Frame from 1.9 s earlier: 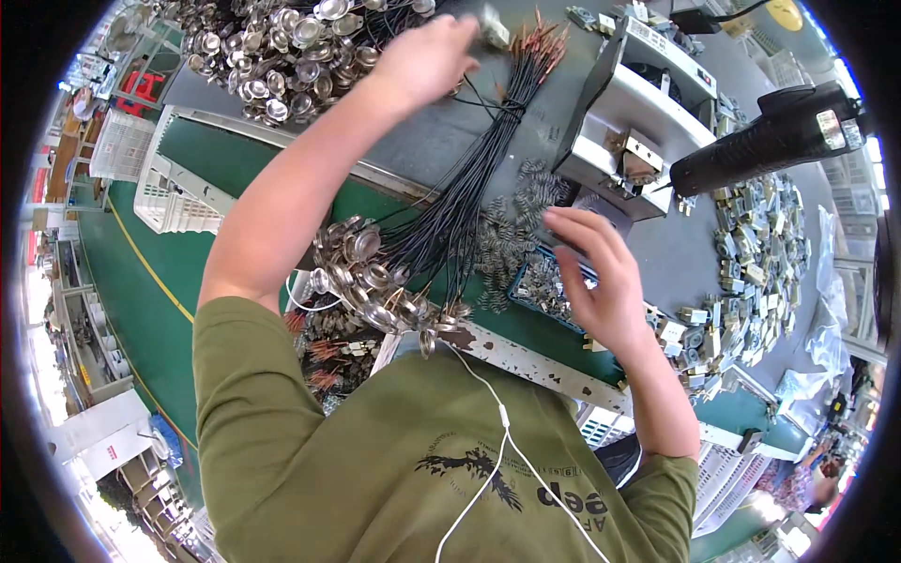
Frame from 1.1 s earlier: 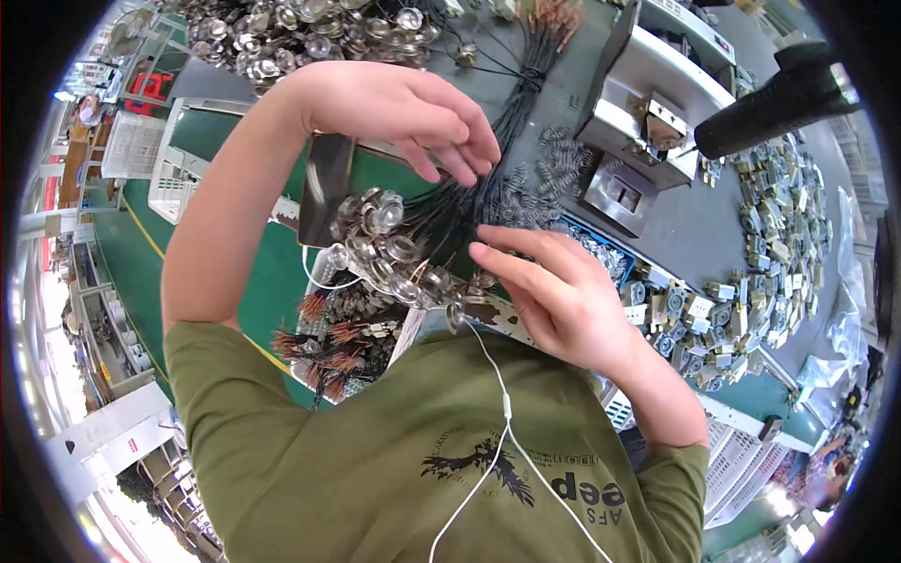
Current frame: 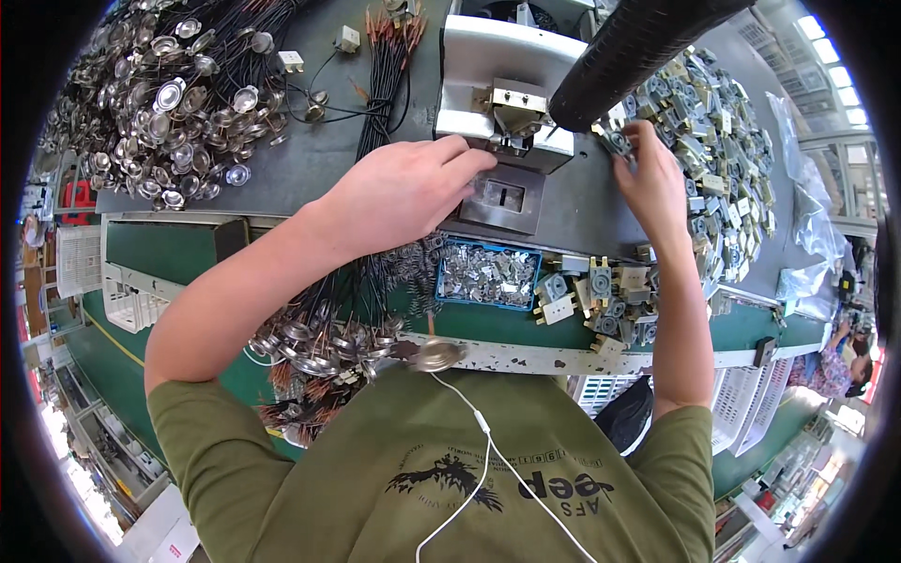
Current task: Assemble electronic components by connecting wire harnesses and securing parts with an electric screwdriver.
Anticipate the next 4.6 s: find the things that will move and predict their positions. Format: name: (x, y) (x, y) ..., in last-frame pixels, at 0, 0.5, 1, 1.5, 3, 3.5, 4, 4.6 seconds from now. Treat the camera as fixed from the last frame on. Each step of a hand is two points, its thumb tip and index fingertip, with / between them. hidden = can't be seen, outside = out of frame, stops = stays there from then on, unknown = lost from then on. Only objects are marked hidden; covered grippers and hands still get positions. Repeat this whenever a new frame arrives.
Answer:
black wire with round metal cap: (436, 355) (382, 363) (499, 322) (578, 288) (536, 241) (563, 254) (556, 268) (581, 253)
grey thermostat block with brass tabs: (615, 138) (566, 189) (489, 200) (506, 197) (509, 192) (511, 197) (515, 195) (502, 198)
left hand: (461, 193)/(475, 175) (435, 207)/(443, 189) (456, 223)/(471, 205) (473, 209)/(486, 190) (467, 232)/(440, 213) (485, 197)/(496, 182) (483, 198)/(508, 190) (492, 257)/(500, 231)
right hand: (615, 156)/(628, 136) (587, 222)/(573, 192) (508, 215)/(503, 195) (520, 286)/(508, 224) (534, 252)/(528, 237) (539, 251)/(533, 225) (528, 264)/(522, 237) (564, 267)/(564, 227)

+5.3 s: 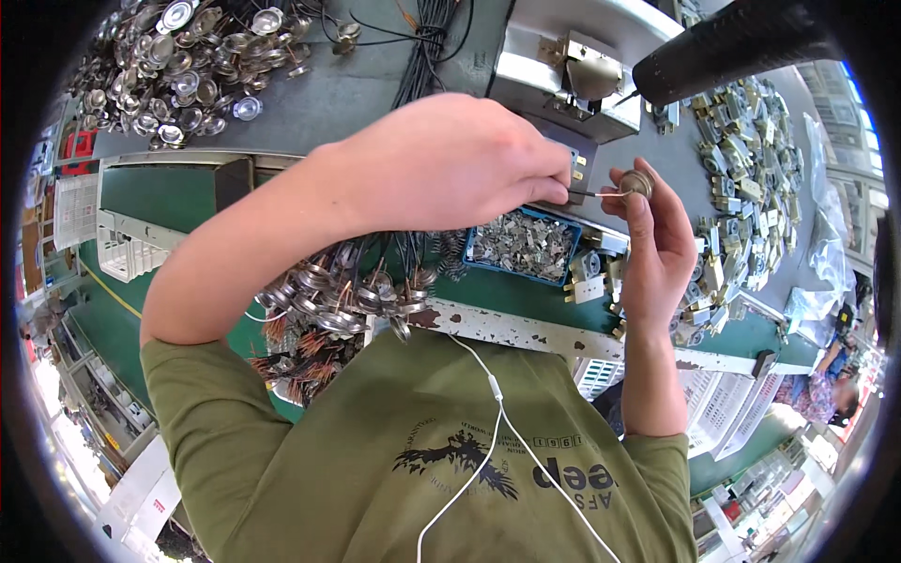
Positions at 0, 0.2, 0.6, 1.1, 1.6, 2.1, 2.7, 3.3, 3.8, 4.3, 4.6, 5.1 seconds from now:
black electric screwdriver: (729, 45) (729, 45) (729, 45) (729, 45) (729, 45) (729, 45) (729, 45) (754, 102) (755, 100) (755, 85) (753, 92) (732, 45)
black wire with round metal cap: (633, 186) (649, 193) (623, 170) (573, 214) (563, 219) (561, 206) (559, 160) stops
left hand: (541, 197)/(540, 182) (536, 200)/(537, 184) (524, 192)/(533, 178) (502, 186)/(512, 181) (529, 215)/(523, 184) (534, 201)/(522, 172) (546, 173)/(562, 147) (532, 166)/(553, 146) (531, 166)/(554, 150) (533, 171)/(552, 150) (530, 169)/(554, 151) (525, 162)/(557, 147)
right hand: (627, 197)/(625, 160) (629, 200)/(651, 162) (613, 186)/(617, 152) (574, 213)/(565, 196) (569, 234)/(554, 193) (569, 216)/(557, 177) (701, 200)/(719, 145) unknown

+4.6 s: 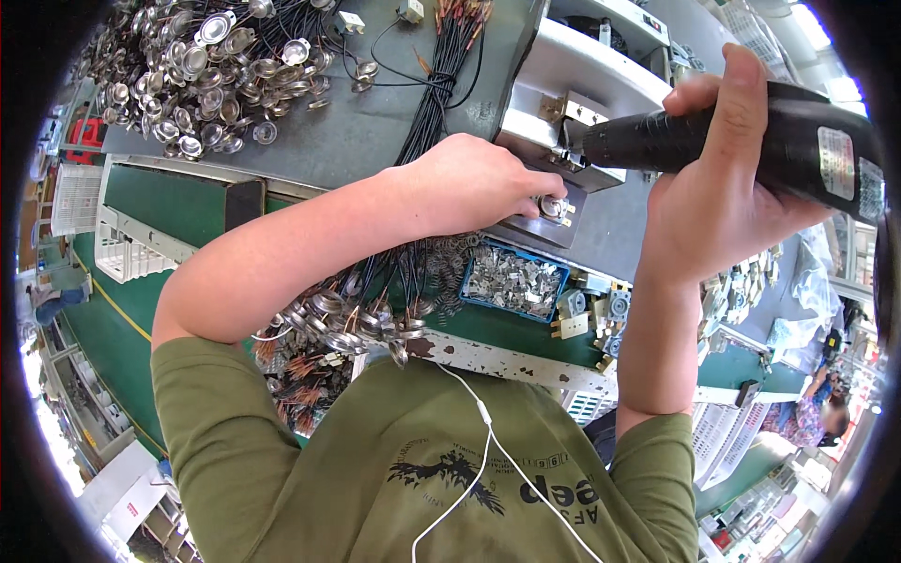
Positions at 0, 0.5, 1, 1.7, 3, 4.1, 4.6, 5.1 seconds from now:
black electric screwdriver: (732, 144) (720, 101) (725, 185) (716, 188) (755, 194) (732, 138) (735, 163) (732, 138)
left hand: (526, 215)/(548, 197) (521, 207)/(551, 194) (531, 207)/(553, 192) (529, 210)/(549, 193) (507, 296)/(499, 291) (513, 288)/(525, 280) (527, 206)/(522, 197) (527, 218)/(525, 206)
right hand: (731, 44)/(796, 89) (684, 24)/(692, 15) (733, 127)/(721, 104) (687, 135)/(691, 112) (854, 195)/(831, 135) (710, 61)/(772, 71) (751, 97)/(734, 71) (741, 77)/(740, 62)

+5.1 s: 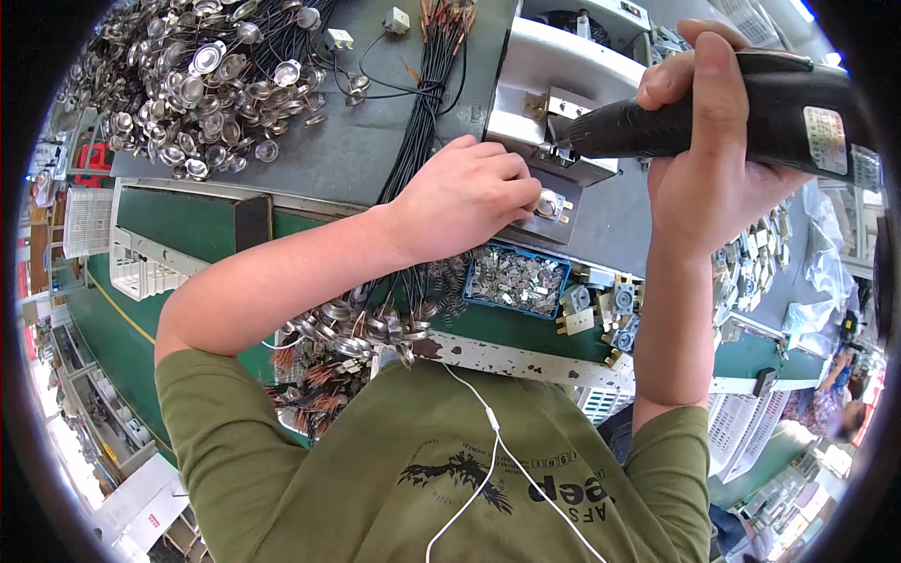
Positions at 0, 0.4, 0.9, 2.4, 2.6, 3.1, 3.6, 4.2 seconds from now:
black electric screwdriver: (718, 115) (699, 77) (711, 144) (734, 184) (725, 133) (712, 81) stops
black wire with round metal cap: (548, 204) (548, 204) (547, 199) (554, 202) (553, 215) outside hidden hidden
grey thermostat block with brass tabs: (553, 208) (553, 208) (553, 208) (553, 208) (557, 221) outside (336, 7) hidden
grey thermostat block with brass tabs: hidden hidden hidden hidden hidden hidden (659, 154) (622, 223)
left hand: (523, 215)/(521, 204) (518, 215)/(517, 203) (517, 212)/(521, 199) (520, 215)/(530, 190) (525, 227)/(556, 208) outside (446, 89)/(441, 81) (461, 139)/(462, 120)
right hand: (707, 47)/(706, 32) (646, 24)/outside (630, 63)/(648, 53) (690, 95)/(708, 57) (695, 88)/(769, 66) (763, 188)/(850, 205) (665, 150)/(676, 135) (648, 222)/(620, 191)

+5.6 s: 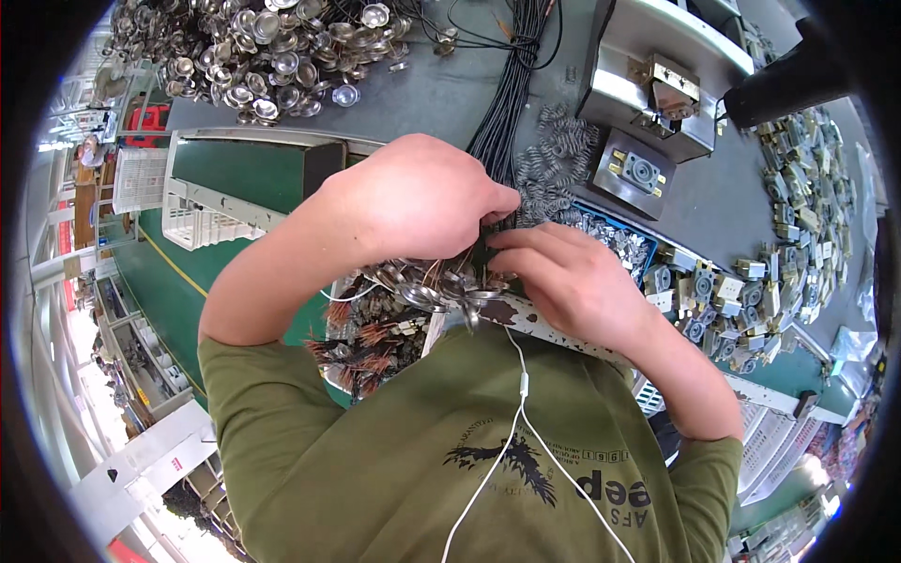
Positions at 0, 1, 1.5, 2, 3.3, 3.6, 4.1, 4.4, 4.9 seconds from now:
black wire with round metal cap: hidden hidden hidden hidden (553, 282) (550, 281) (545, 281) (558, 304) (583, 249)
left hand: (461, 217)/(470, 211) (448, 199)/(462, 200) (442, 192)/(441, 197) (438, 192)/(442, 194) (471, 174)/(490, 175) (459, 175)/(476, 176) (443, 166)/(460, 161) (483, 189)/(504, 183) (601, 136)/(606, 118)
right hand: (528, 287)/(498, 266) (537, 261)/(515, 243) (510, 230)/(492, 214) (559, 237)/(533, 225) (566, 250)/(575, 178) (547, 250)/(519, 206) (532, 209)/(510, 196) (568, 249)/(556, 232) (579, 307)/(584, 247)

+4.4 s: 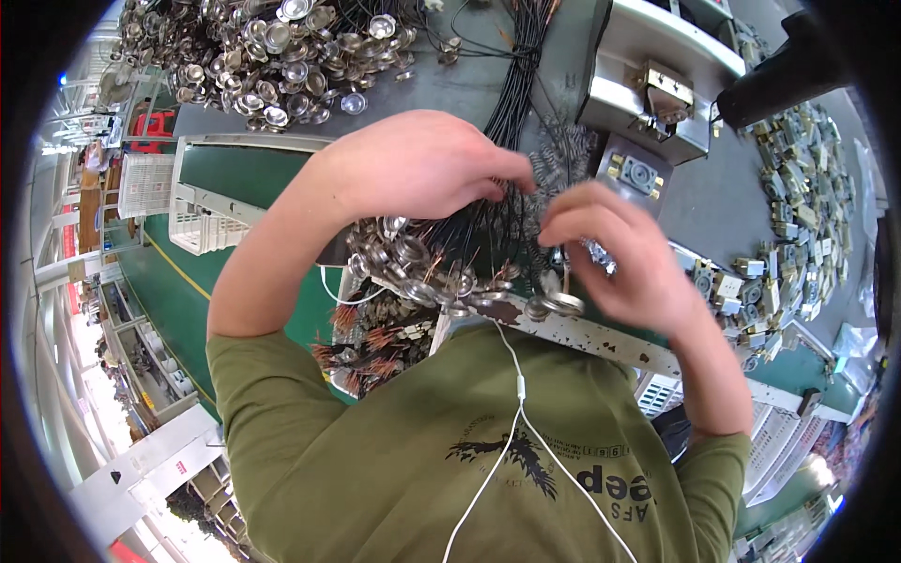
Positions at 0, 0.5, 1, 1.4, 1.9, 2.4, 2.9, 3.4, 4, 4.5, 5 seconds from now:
black wire with round metal cap: (560, 303) (583, 250) (549, 217) (542, 294) (650, 282) (635, 290) (692, 225) (690, 239) (673, 244) (706, 214) (673, 192)
left hand: (487, 193)/(507, 188) (599, 141)/(604, 124) (543, 103)/(545, 84) (543, 103)/(542, 83) (634, 173)/(636, 160) (627, 178)/(630, 168) (617, 213)/(608, 190) (622, 217)/(617, 202) (610, 224)/(606, 206) (625, 203)/(627, 186) (616, 172)/(625, 154)
right hand: (569, 250)/(557, 234) (581, 306)/(584, 248) (494, 309)/(486, 267) (538, 315)/(532, 270) (630, 276)/(628, 226) (607, 287)/(614, 229) (666, 242)/(674, 199) (666, 416)/(664, 393) (627, 475)/(632, 471) (669, 224)/(691, 176) (688, 190)/(652, 159)

